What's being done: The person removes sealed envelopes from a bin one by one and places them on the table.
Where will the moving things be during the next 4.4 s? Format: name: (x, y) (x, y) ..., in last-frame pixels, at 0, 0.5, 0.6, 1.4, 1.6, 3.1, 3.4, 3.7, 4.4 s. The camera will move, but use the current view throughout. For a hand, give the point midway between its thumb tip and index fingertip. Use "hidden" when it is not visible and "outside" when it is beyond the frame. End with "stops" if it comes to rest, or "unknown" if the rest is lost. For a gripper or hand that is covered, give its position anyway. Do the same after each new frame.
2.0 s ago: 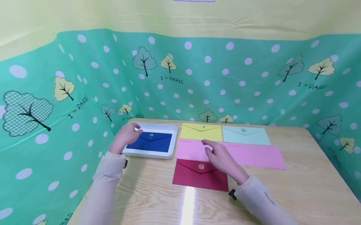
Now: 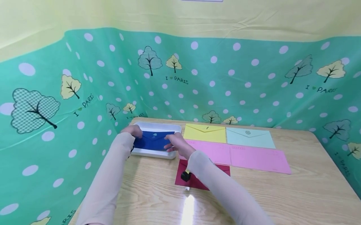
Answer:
dark blue envelope: (153, 141) (152, 139) (152, 139) (153, 137) (154, 136) (169, 141) (173, 142) (176, 143) (186, 148)
left hand: (136, 136) (136, 135) (136, 135) (135, 136) (136, 134) (168, 146) (168, 146) (168, 147) (168, 150)
right hand: (164, 138) (166, 139) (166, 140) (169, 138) (170, 138) (187, 144) (191, 145) (194, 147) (205, 152)

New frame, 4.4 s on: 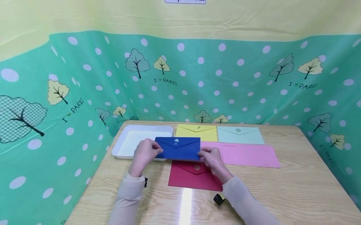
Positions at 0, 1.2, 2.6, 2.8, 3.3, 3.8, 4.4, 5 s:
dark blue envelope: (177, 149) (189, 153) (208, 163) (212, 165) (222, 169) (231, 174) (248, 178) (255, 181)
right hand: (196, 152) (211, 158) (233, 167) (237, 170) (248, 174) (260, 180) (278, 184) (288, 186)

